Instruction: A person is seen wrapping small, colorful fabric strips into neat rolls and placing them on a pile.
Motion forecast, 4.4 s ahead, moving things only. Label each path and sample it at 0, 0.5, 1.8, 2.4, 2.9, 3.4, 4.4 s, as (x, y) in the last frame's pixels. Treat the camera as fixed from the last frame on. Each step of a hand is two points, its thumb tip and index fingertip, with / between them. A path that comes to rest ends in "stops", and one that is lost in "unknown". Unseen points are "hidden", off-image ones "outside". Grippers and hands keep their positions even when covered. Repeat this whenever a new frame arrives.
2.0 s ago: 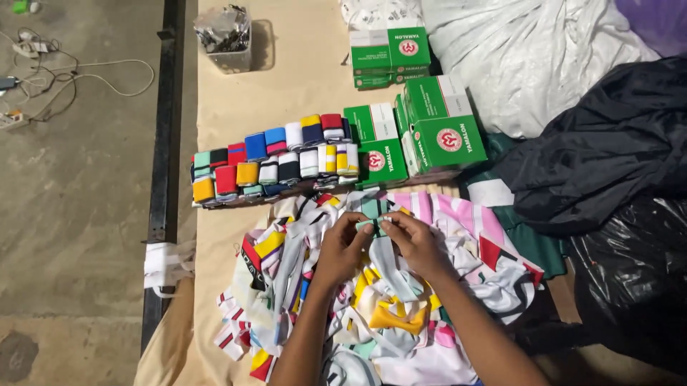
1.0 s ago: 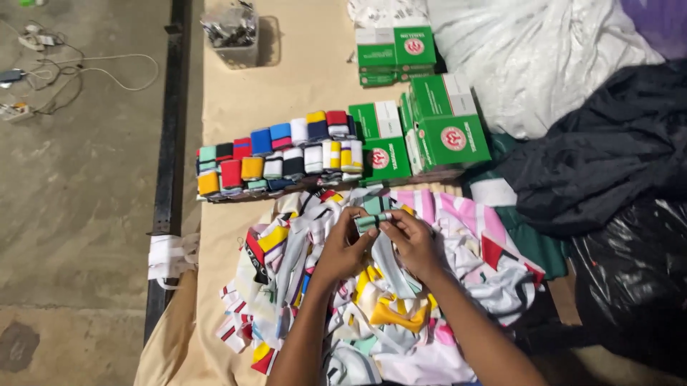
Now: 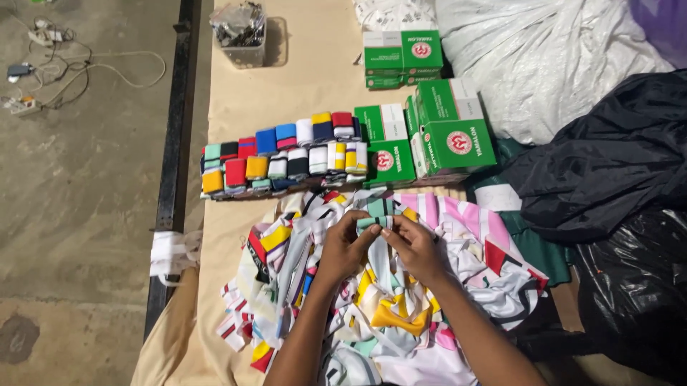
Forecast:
mint green fabric strip with black stripe and white edge: (375, 223) (372, 223) (389, 213) (403, 178) (382, 201) (376, 219) (371, 217)
left hand: (375, 229)/(372, 221) (341, 218)/(359, 213) (401, 266)/(387, 262) (427, 367)/(417, 354) (381, 210)/(367, 185) (366, 218)/(371, 211) (364, 221)/(360, 201)
right hand: (386, 232)/(380, 224) (396, 221)/(385, 217) (408, 214)/(406, 206) (418, 175)/(421, 165) (398, 205)/(396, 198) (389, 213)/(384, 203) (385, 217)/(380, 205)

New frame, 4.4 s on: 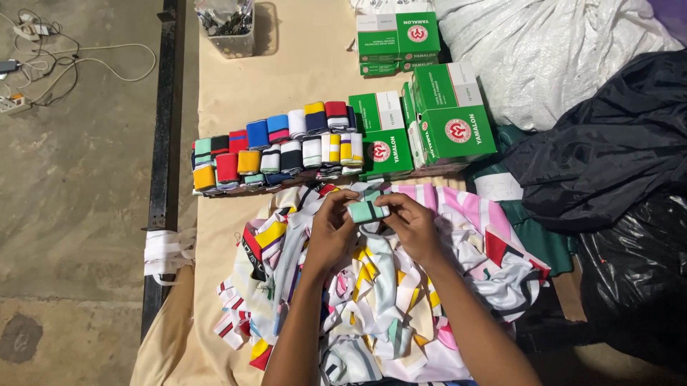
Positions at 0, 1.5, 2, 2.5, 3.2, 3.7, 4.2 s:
mint green fabric strip with black stripe and white edge: (368, 212) (365, 205) (368, 212) (365, 212) (379, 199) (370, 212) (371, 203)
left hand: (361, 217)/(357, 196) (371, 213)/(366, 200) (343, 209)/(360, 193) (365, 212)/(360, 191) (365, 213)/(364, 201) (366, 213)/(366, 205) (371, 227)/(362, 201)
right hand: (383, 212)/(378, 200) (378, 211)/(373, 195) (385, 212)/(373, 215) (376, 210)/(374, 200) (393, 204)/(393, 193) (389, 213)/(378, 205) (382, 211)/(381, 207)

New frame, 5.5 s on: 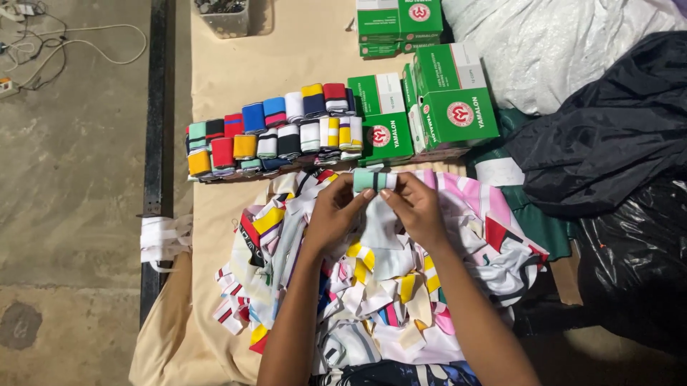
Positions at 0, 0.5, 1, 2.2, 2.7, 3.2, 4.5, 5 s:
mint green fabric strip with black stripe and white edge: (374, 183) (369, 191) (370, 189) (371, 193) (369, 195) (371, 191) (370, 189) (371, 198)
left hand: (371, 195)/(369, 179) (365, 193)/(364, 170) (365, 189)/(371, 182) (370, 198)/(367, 186) (365, 193)/(363, 182) (369, 198)/(363, 178) (369, 195)/(367, 182) (372, 197)/(374, 195)
right hand: (383, 191)/(383, 187) (386, 193)/(381, 180) (377, 193)/(374, 184) (383, 193)/(381, 186) (387, 200)/(378, 187) (382, 195)/(382, 182) (380, 191)/(380, 170) (383, 195)/(382, 193)

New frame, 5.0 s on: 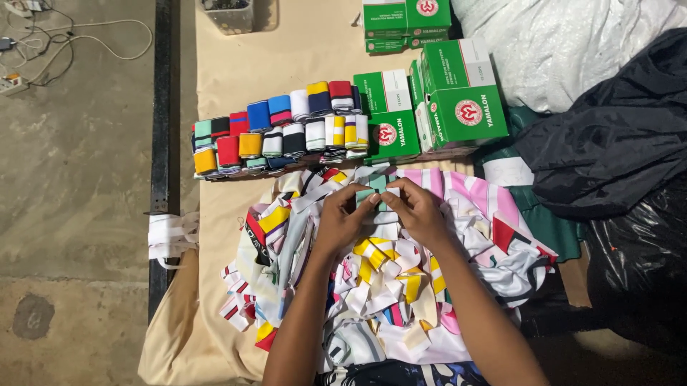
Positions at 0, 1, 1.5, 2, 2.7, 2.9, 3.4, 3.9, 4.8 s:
mint green fabric strip with black stripe and white edge: (375, 198) (375, 191) (374, 192) (375, 200) (374, 195) (378, 195) (384, 201) (344, 171) (315, 135)
left hand: (376, 198)/(378, 196) (372, 198)/(368, 179) (377, 196)/(377, 190) (369, 193)/(370, 181) (374, 191)/(364, 181) (377, 194)/(371, 187) (387, 209)/(384, 199) (343, 177)/(340, 165) (309, 133)/(300, 121)
right hand: (387, 196)/(385, 193) (401, 189)/(388, 174) (381, 195)/(381, 179) (394, 200)/(382, 191) (387, 195)/(385, 173) (388, 191)/(387, 168) (397, 197)/(385, 166) (399, 189)/(398, 163) (382, 197)/(376, 180)

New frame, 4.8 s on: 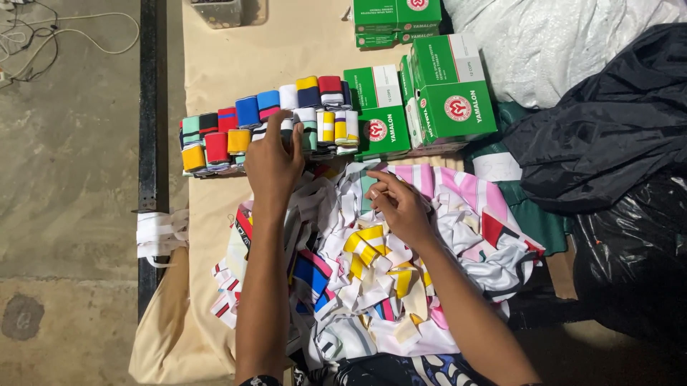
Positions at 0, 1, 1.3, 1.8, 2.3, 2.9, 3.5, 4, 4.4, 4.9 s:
mint green fabric strip with black stripes: (368, 193) (368, 193) (369, 196) (373, 171) (350, 190) (354, 200) stops
white fabric strip: hidden hidden hidden (369, 208) (322, 195) (372, 187) (326, 235) (216, 233) (153, 217) (160, 220)
left hand: (299, 128)/(291, 116) (356, 194)/(355, 190) (347, 188)/(352, 183) (370, 214)/(366, 210) (314, 180)/(320, 195) (337, 191)/(326, 222) (209, 291)/(200, 295) (102, 230)/(111, 216) (98, 240)/(114, 216) (127, 214)/(140, 205)
right hand: (373, 192)/(368, 176) (369, 207)/(369, 191) (375, 194)/(372, 190) (388, 188)/(386, 185) (380, 190)/(379, 173) (422, 170)/(414, 165) (449, 170)/(446, 172) (293, 232)/(291, 235) (194, 228)/(183, 225) (169, 237)/(120, 207)

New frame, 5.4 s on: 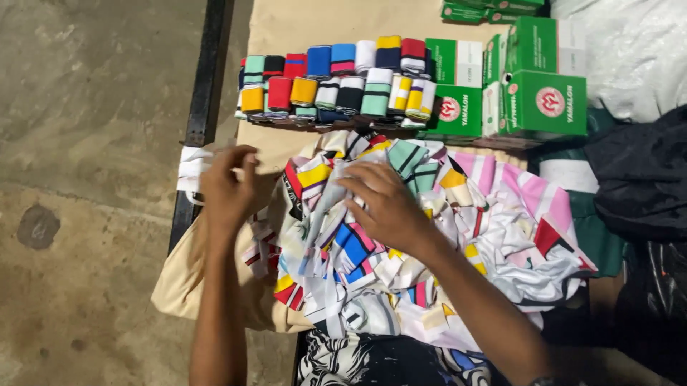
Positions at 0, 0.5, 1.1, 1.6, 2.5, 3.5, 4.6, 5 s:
white fabric strip: hidden (445, 200) (519, 198) (564, 189) outside (188, 165) (215, 167) (215, 167)
white fabric piece with dark and red trim: hidden hidden hidden hidden hidden hidden (370, 181) (395, 191)
left hand: (252, 156)/(257, 152) (414, 210)/(415, 188) (428, 211)/(414, 181) (464, 261)/(468, 248) outside (177, 153)/(165, 136) (370, 189)/(368, 170) (396, 172)/(393, 165)
right hand: (345, 204)/(336, 184) (451, 187)/(443, 178) (552, 162)/(553, 149) (537, 123)/(519, 58) (148, 160)/(141, 156) (262, 150)/(246, 151) (425, 215)/(420, 215) (429, 204)/(418, 200)

